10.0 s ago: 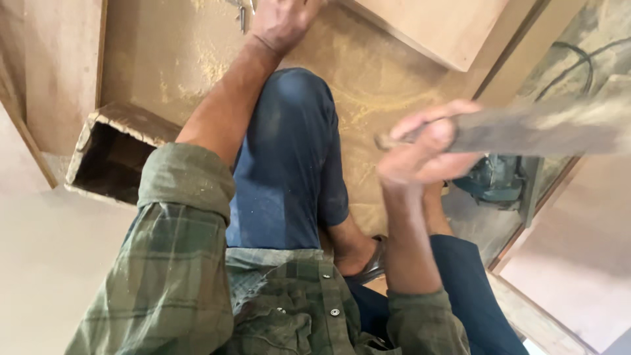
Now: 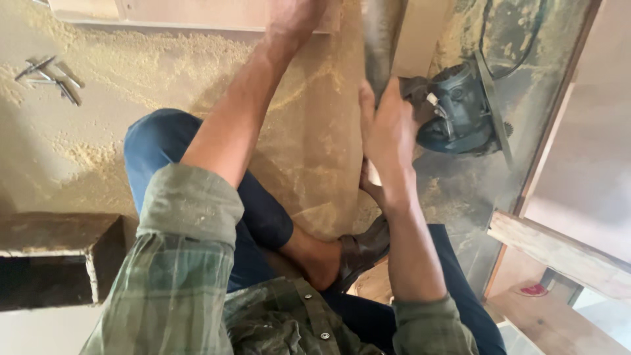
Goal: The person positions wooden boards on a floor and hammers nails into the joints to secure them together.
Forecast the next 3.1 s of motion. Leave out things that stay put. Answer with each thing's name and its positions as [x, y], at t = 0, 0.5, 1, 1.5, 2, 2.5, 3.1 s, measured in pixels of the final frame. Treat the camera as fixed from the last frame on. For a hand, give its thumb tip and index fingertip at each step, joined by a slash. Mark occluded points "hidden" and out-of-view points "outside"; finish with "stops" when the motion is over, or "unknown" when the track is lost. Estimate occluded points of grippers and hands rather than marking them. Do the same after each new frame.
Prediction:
hammer with a long gray handle: [379, 49] [418, 44] [437, 50] [401, 46] [386, 37] [380, 40] [401, 34]
right hand: [372, 75]/[395, 71] [402, 69]/[418, 58] [414, 53]/[439, 33] [374, 64]/[393, 65] [371, 70]/[388, 74] [366, 70]/[393, 68] [389, 76]/[405, 78]

